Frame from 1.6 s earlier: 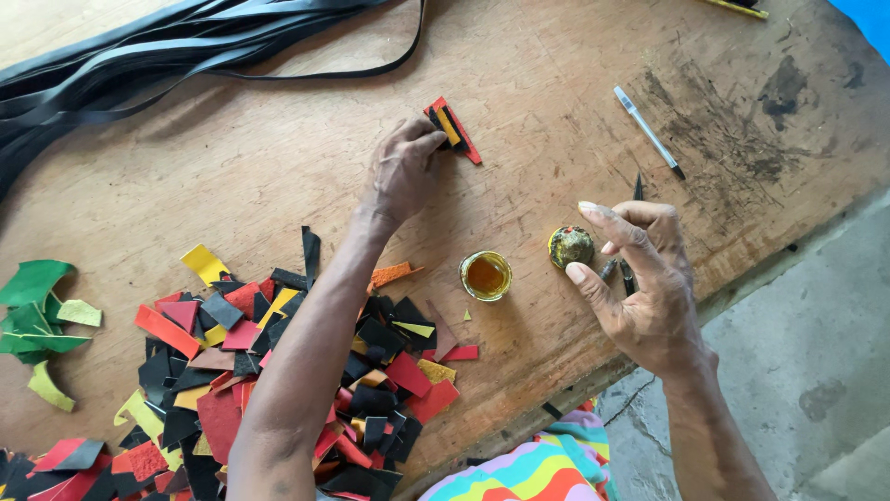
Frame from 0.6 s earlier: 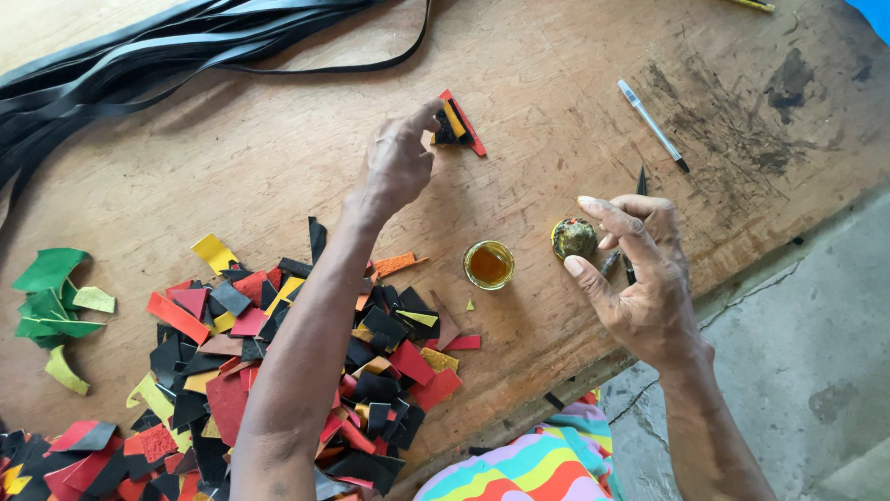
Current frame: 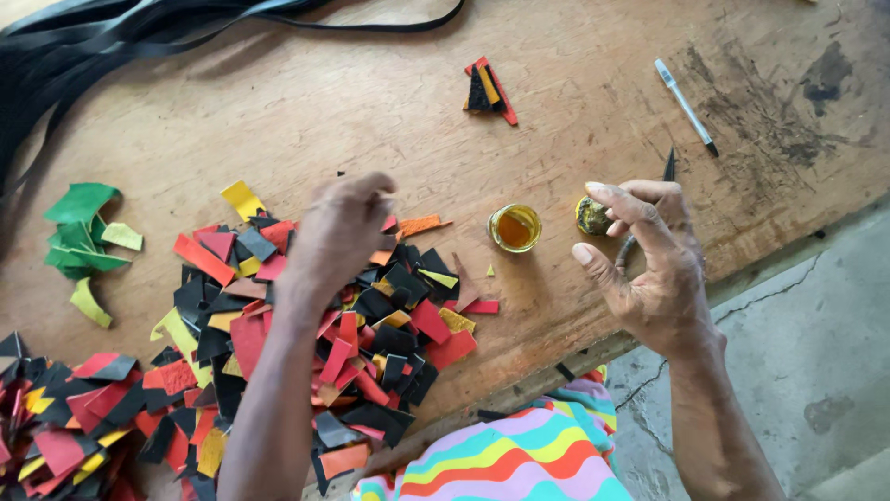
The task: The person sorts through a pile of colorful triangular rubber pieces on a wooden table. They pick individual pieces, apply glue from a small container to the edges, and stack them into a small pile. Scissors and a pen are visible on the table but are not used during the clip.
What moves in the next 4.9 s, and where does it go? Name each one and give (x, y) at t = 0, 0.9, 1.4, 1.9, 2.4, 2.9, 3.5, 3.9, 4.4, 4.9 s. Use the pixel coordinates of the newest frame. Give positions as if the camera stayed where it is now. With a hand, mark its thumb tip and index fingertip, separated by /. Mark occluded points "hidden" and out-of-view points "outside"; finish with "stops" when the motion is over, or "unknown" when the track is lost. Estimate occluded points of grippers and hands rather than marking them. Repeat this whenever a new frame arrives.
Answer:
orange rubber strip: (420, 224) (420, 224) (420, 224) (420, 224) (430, 214) (456, 256) (457, 261) (438, 233) (466, 258) (417, 251)
left hand: (377, 199)/(382, 190) (345, 207)/(343, 195) (402, 243)/(400, 245) (379, 215)/(382, 210) (416, 234)/(414, 214) (428, 281)/(433, 250) (426, 282)/(433, 248) (424, 257)/(410, 209) (443, 278)/(444, 236) (403, 266)/(405, 234)
right hand: (576, 250)/(592, 191) (502, 274)/(491, 230) (516, 289)/(509, 250) (526, 284)/(520, 231) (510, 310)/(512, 243) (465, 342)/(461, 241) (467, 343)/(453, 263) (487, 335)/(479, 270) (465, 337)/(443, 251) (529, 287)/(514, 250)

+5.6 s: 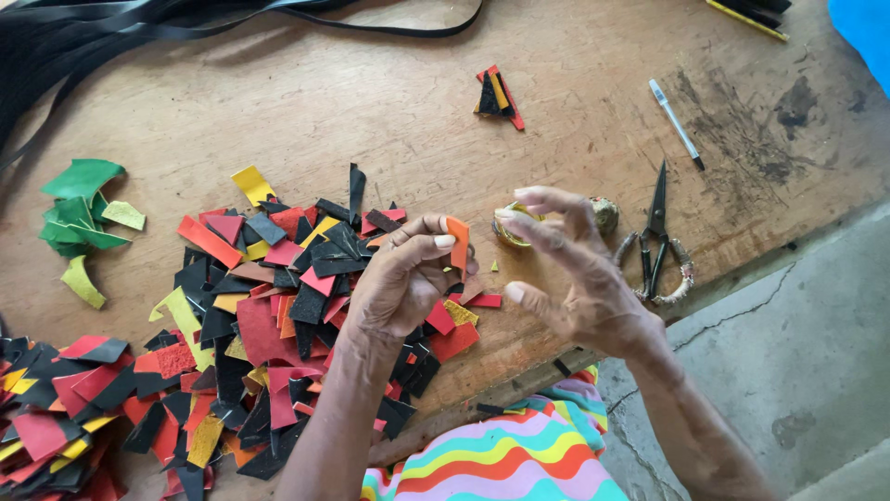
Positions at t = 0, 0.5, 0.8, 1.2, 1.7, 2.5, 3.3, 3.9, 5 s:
stack of red, black and yellow rubber pieces: (501, 95) (501, 95) (501, 95) (501, 95) (501, 95) (501, 95) (510, 90) (528, 131) (528, 131)
textured black rubber piece: (488, 99) (488, 99) (488, 99) (488, 99) (488, 99) (488, 99) (500, 90) (525, 119) hidden
orange rubber strip: (459, 245) (465, 244) (458, 237) (442, 192) (491, 90) (496, 79) (497, 98) (514, 140) (514, 140)
left hand: (446, 240)/(452, 231) (451, 243)/(463, 232) (447, 236)/(457, 224) (440, 193)/(437, 178) (480, 91)/(494, 83) (485, 88)/(492, 79) (494, 90)/(500, 29) (504, 101)/(511, 51) (384, 214)/(398, 203)
right hand: (510, 290)/(508, 220) (488, 313)/(476, 232) (497, 314)/(477, 258) (504, 335)/(477, 288) (571, 250)/(575, 195) (558, 222)/(565, 159) (534, 64)/(504, 24) (573, 103)/(564, 46) (546, 267)/(539, 210)

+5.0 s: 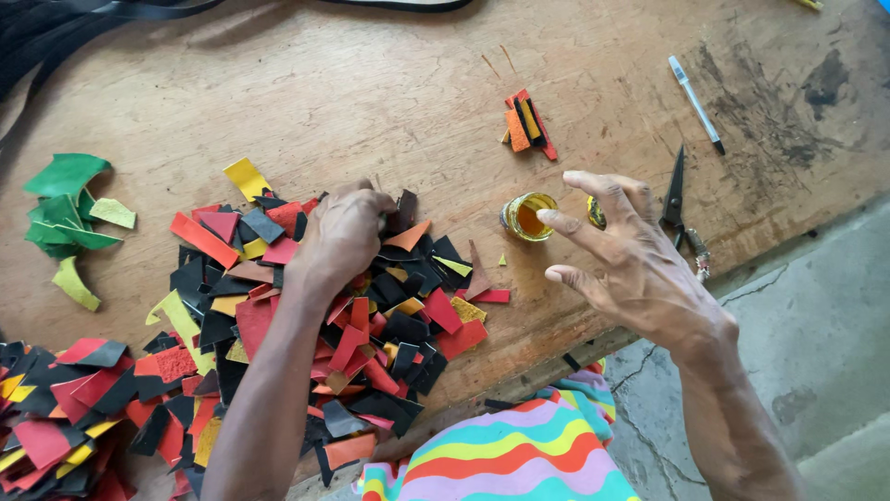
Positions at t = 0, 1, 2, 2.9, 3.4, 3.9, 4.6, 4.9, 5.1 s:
dark brown rectangular rubber piece: (403, 212) (463, 250) (481, 256) (478, 248) (479, 262) (474, 262) (471, 250) (472, 254) (474, 260)
left hand: (380, 218)/(394, 206) (457, 255)/(460, 232) (473, 268)/(477, 233) (480, 268)/(486, 224) (475, 265)/(480, 235) (472, 269)/(480, 233) (468, 261)/(475, 223) (469, 264)/(479, 227) (471, 267)/(481, 230)
right hand: (549, 278)/(542, 219) (538, 255)/(523, 218) (512, 347)/(504, 242) (514, 274)/(563, 195) (519, 293)/(507, 238) (526, 311)/(506, 289) (521, 314)/(493, 305) (520, 266)/(489, 256) (526, 261)/(491, 254)

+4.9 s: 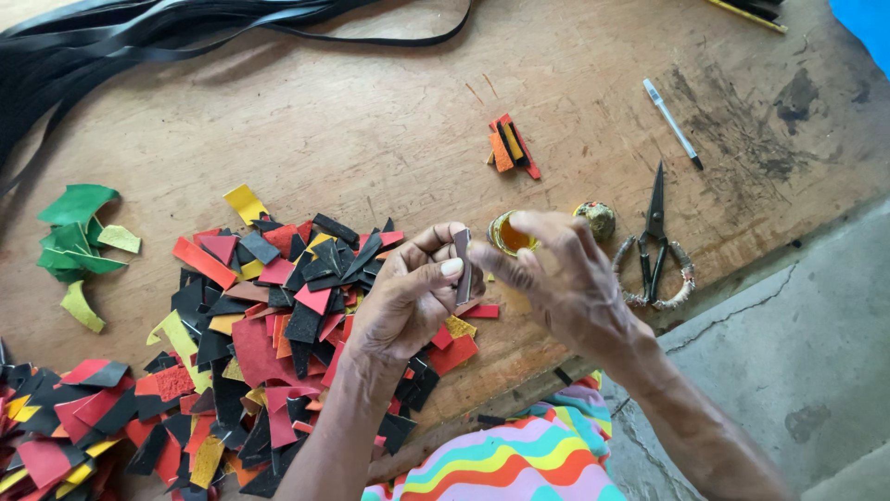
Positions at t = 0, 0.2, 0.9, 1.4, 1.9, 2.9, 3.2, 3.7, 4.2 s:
dark brown rectangular rubber piece: (463, 264) (464, 270) (491, 158) (499, 148) (493, 152) stops
orange triangular rubber piece: (402, 252) (402, 252) (402, 252) (402, 252) (402, 252) (411, 249) (435, 269) (453, 263) (375, 266)
left hand: (454, 268)/(463, 235) (455, 271)/(465, 237) (485, 167)/(499, 158) (497, 158)/(511, 147) (479, 161)/(489, 145) (404, 260)/(400, 240) (424, 274)/(424, 251) (440, 286)/(443, 247) (370, 274)/(372, 245)
right hand: (503, 270)/(471, 258) (509, 265)/(471, 256) (628, 185)/(619, 155) (639, 189)/(633, 157) (616, 210)/(618, 167) (526, 271)/(516, 237) (535, 289)/(531, 257) (522, 298)/(527, 237) (528, 293)/(533, 234)

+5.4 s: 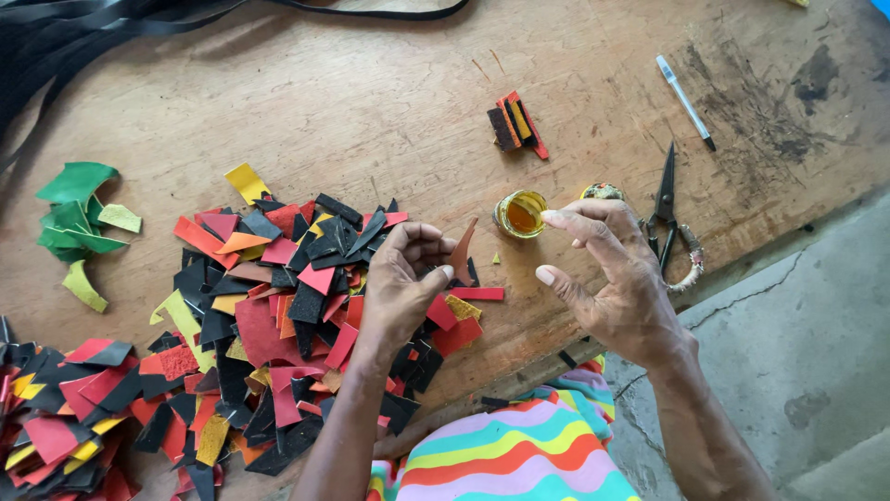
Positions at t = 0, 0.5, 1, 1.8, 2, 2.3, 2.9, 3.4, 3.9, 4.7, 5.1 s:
tan pointed rubber scrap: (460, 253) (230, 241) stops
black tapered rubber piece: hidden hidden (450, 246) (446, 252) (442, 251) (464, 254) (472, 263) (472, 255) (465, 238) (482, 259) (474, 260)
left hand: (444, 266)/(435, 236) (350, 256)/(352, 228) (450, 257)/(452, 246) (438, 269)/(434, 265) (453, 256)/(434, 255) (456, 259)/(459, 230) (460, 267)/(467, 237) (458, 264)/(466, 232) (450, 250)/(454, 216) (472, 264)/(476, 239) (463, 264)/(472, 241)
right hand: (541, 273)/(548, 217) (535, 271)/(539, 216) (541, 273)/(548, 217) (542, 270)/(549, 215) (534, 276)/(539, 219) (512, 310)/(514, 230) (503, 339)/(495, 233) (498, 333)/(495, 238) (493, 345)/(477, 276) (514, 256)/(549, 180) (500, 281)/(487, 232)

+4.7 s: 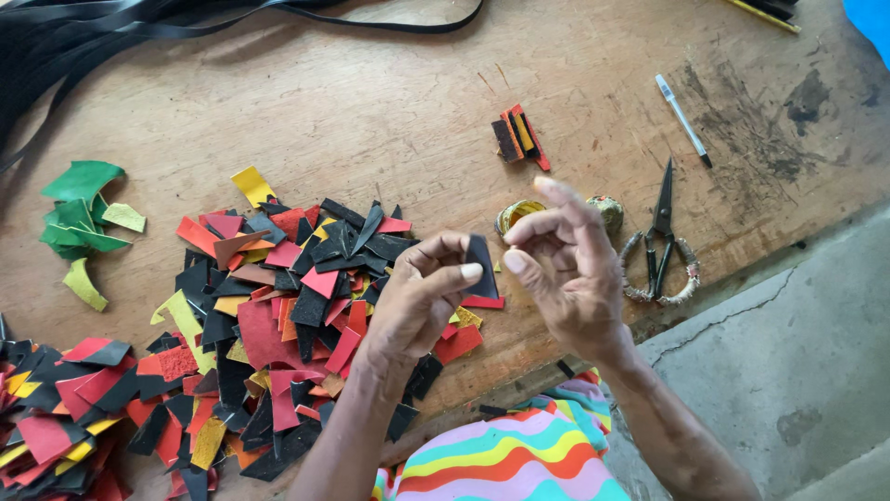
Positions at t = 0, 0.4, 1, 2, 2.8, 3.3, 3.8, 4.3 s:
black tapered rubber piece: (480, 267) (471, 267) (456, 253) (487, 164) (502, 141) (492, 137) stops
left hand: (470, 269)/(475, 246) (462, 268)/(471, 247) (447, 257)/(455, 232) (479, 167)/(495, 160) (501, 145)/(513, 136) (491, 130)/(496, 120) (442, 259)/(444, 239) (434, 261)/(433, 243)
right hand: (512, 260)/(545, 188) (498, 286)/(485, 237) (497, 308)/(471, 280) (612, 230)/(616, 192) (642, 217)/(655, 174) (627, 232)/(640, 189) (543, 282)/(547, 227) (516, 261)/(514, 223)

